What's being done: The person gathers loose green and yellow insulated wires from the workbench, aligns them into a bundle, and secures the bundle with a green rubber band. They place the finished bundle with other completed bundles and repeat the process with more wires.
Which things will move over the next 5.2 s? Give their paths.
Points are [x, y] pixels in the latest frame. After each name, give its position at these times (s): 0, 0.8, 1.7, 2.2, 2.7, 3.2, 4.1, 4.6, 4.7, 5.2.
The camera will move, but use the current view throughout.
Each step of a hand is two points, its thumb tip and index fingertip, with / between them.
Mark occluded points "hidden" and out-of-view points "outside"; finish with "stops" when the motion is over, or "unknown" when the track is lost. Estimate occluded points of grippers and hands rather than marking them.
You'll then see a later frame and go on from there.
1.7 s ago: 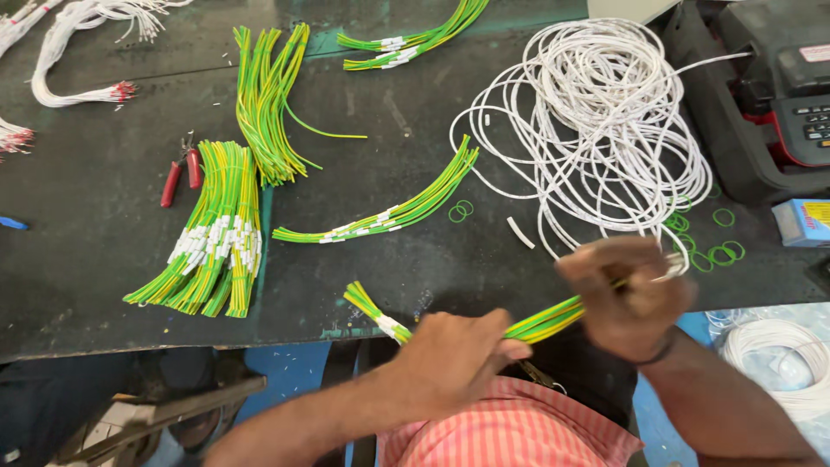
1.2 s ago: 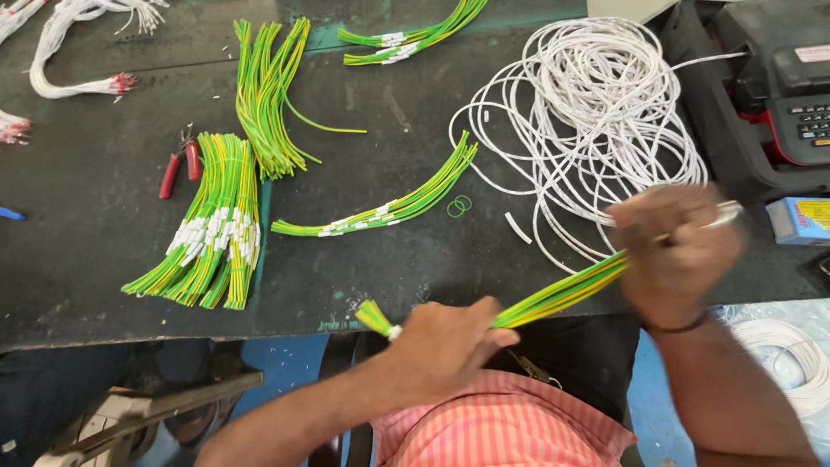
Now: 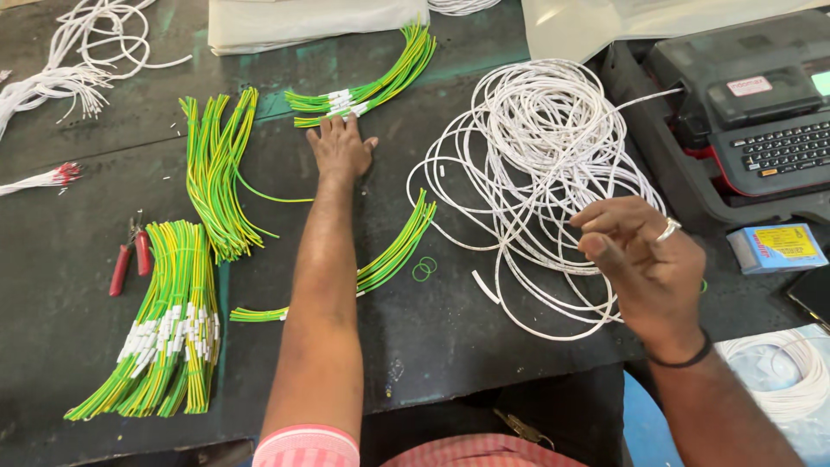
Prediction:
banded green-yellow wire bundle: [379, 99] [390, 100] [404, 270] [422, 282] [420, 279] [400, 279] [378, 292] [395, 292] stops
left hand: [380, 136]/[347, 98] [385, 125]/[395, 111] [425, 322]/[423, 290] [434, 336]/[438, 321] [427, 332]/[431, 302] [434, 336]/[426, 313] [421, 336]/[402, 308] [431, 360]/[422, 333] [432, 362]/[427, 327] [427, 352]/[428, 321]
right hand: [589, 241]/[593, 228] [523, 277]/[523, 265] [447, 357]/[441, 335] [455, 341]/[449, 334] [458, 338]/[446, 332] [457, 340]/[441, 334] [452, 355]/[427, 355] [448, 364]/[435, 365] [452, 362]/[435, 362] [458, 347]/[438, 360]

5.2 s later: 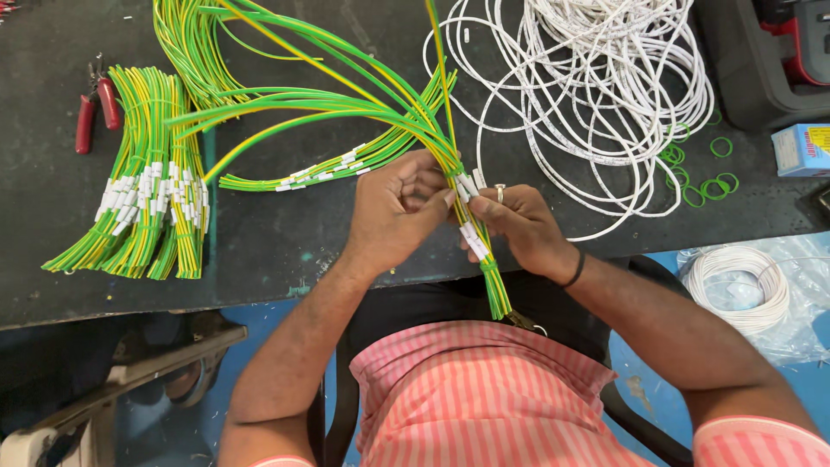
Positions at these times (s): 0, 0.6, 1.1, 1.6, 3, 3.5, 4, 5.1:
banded green-yellow wire bundle: [418, 127] [407, 144] [442, 136] [441, 123] outside outside stops
green-yellow wires with white sleeves: [359, 160] [359, 160] [359, 160] [359, 160] [359, 160] [360, 169] [357, 164] [335, 86]
left hand: [450, 195]/[454, 163] [450, 195]/[447, 167] [451, 190]/[444, 164] [443, 179]/[440, 150] outside [396, 161]/[387, 140] [388, 157]/[383, 142] [374, 113]/[396, 86]
right hand: [480, 198]/[455, 215] [479, 200]/[451, 214] [480, 195]/[447, 218] [476, 202]/[454, 220] [457, 211]/[450, 203] [456, 222]/[455, 211] [451, 266]/[452, 252] [404, 222]/[388, 194]

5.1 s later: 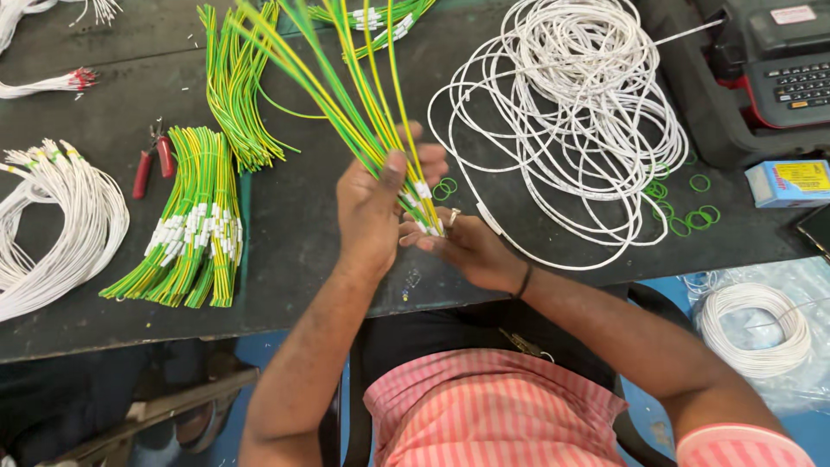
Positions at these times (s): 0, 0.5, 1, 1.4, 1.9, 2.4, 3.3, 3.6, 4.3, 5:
green-yellow wires with white sleeves: [363, 136] [391, 171] [404, 175] [393, 203] [398, 152] [389, 150] [361, 169] [367, 174] [375, 185] [395, 217]
left hand: [399, 153]/[415, 134] [439, 201]/[455, 158] [485, 201]/[495, 191] [474, 211]/[491, 192] [461, 176]/[451, 137] [443, 179]/[454, 150] [407, 172]/[423, 164] [438, 180]/[443, 162] [452, 194]/[459, 159] [475, 228]/[464, 139]
right hand: [421, 244]/[407, 222] [446, 264]/[424, 251] [458, 245]/[445, 230] [451, 242]/[435, 231] [456, 244]/[443, 234] [456, 260]/[437, 239] [460, 245]/[448, 209] [457, 239]/[463, 217] [473, 217]/[475, 207] [465, 238]/[465, 216]

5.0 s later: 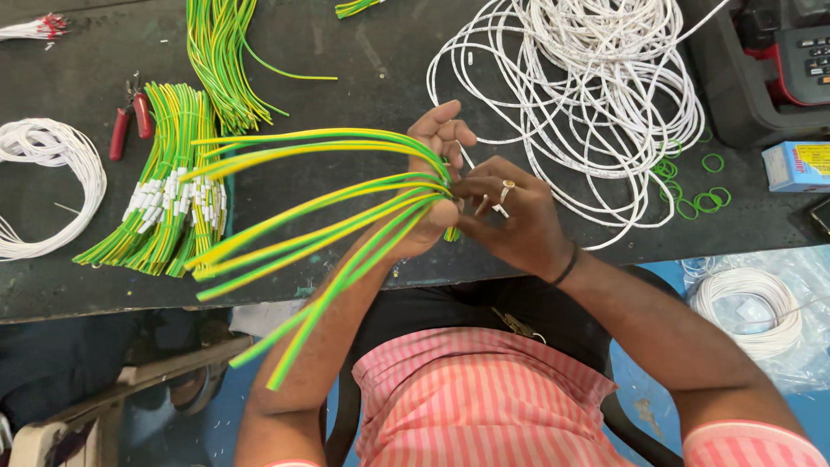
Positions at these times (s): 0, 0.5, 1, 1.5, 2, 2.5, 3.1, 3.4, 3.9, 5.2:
green-yellow wires with white sleeves: [383, 188] [394, 167] [412, 171] [417, 166] [442, 167] [457, 167] [469, 171] [484, 161] [492, 164] [421, 158]
left hand: [463, 203]/[457, 104] [438, 172]/[441, 153] [444, 175]/[451, 144] [444, 172]/[440, 153] [451, 176]/[445, 158] [449, 173]/[441, 160] [451, 174]/[441, 161] [452, 175]/[440, 157] [439, 170]/[426, 146] [471, 153]/[456, 181]
right hand: [454, 213]/[455, 189] [471, 199]/[471, 177] [459, 196]/[452, 179] [477, 187]/[482, 182] [462, 196]/[459, 178] [476, 191]/[485, 185] [467, 187]/[464, 180] [485, 175]/[473, 175] [492, 180]/[491, 172] [432, 215]/[412, 200]

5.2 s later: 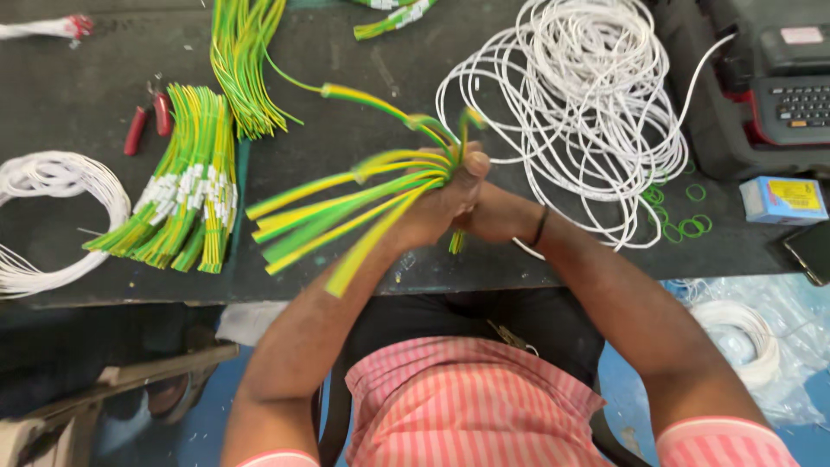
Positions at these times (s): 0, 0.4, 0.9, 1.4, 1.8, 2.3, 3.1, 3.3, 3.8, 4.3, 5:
green-yellow wires with white sleeves: [434, 166] [346, 149] [362, 125] [409, 146] [447, 204] [413, 184] [450, 154] [448, 198] [441, 213] [426, 228] [417, 236]
green rubber band: hidden [442, 177] [441, 177] [456, 184] [468, 197] [483, 213] [535, 190] [514, 205] [516, 201] [532, 180] [465, 249]
left hand: [484, 161]/[467, 188] [406, 143]/[390, 165] [404, 131]/[389, 165] [453, 178]/[448, 175] [489, 198]/[471, 203] [465, 194]/[459, 196] [513, 155]/[482, 122] [504, 189]/[492, 171] [485, 205]/[490, 187] [478, 229]/[472, 219] [464, 215]/[461, 194]
right hand: [439, 222]/[421, 207] [458, 205]/[448, 186] [449, 187]/[454, 179] [467, 181]/[469, 189] [513, 170]/[506, 167] [500, 214]/[473, 211] [520, 206]/[510, 149] [500, 205]/[486, 164] [506, 211]/[482, 164] [519, 199]/[494, 158] [470, 259]/[461, 257]

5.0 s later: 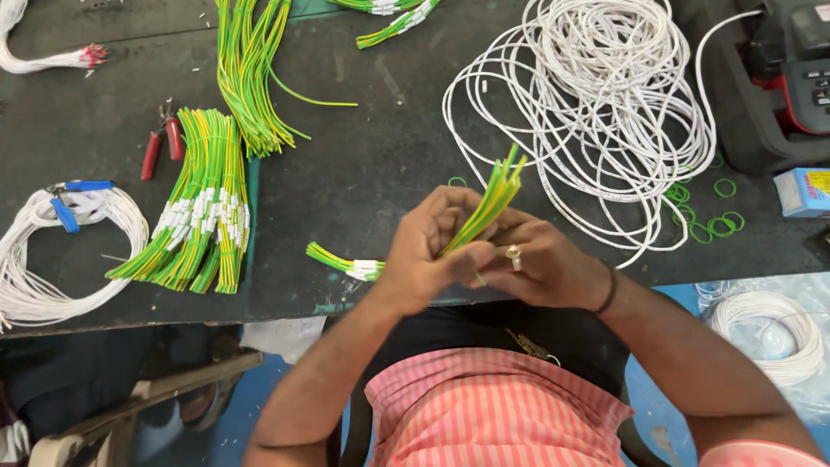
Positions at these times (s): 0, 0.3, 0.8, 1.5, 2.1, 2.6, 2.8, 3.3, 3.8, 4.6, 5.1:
green-yellow wires with white sleeves: [428, 262] [407, 233] [423, 238] [446, 272] [452, 279] [469, 266] [515, 247] [506, 238] outside outside hidden
green rubber band: [479, 274] [462, 255] [513, 220] hidden hidden hidden hidden hidden hidden hidden hidden
left hand: [476, 239]/[472, 217] [464, 201]/[442, 208] [473, 221]/[463, 202] [516, 269]/[510, 241] [531, 281]/[505, 252] [524, 278]/[493, 262] [466, 270]/[439, 257] [453, 267]/[426, 255] outside outside [646, 289]/[652, 285]
right hand: [484, 283]/[475, 282] [478, 283]/[472, 277] [535, 231]/[499, 196] [516, 222]/[537, 219] [522, 208]/[547, 205] [562, 185]/[583, 200] [653, 150]/[679, 162] [649, 138]/[691, 144] [756, 90]/[764, 94] [778, 162]/[773, 155] unknown

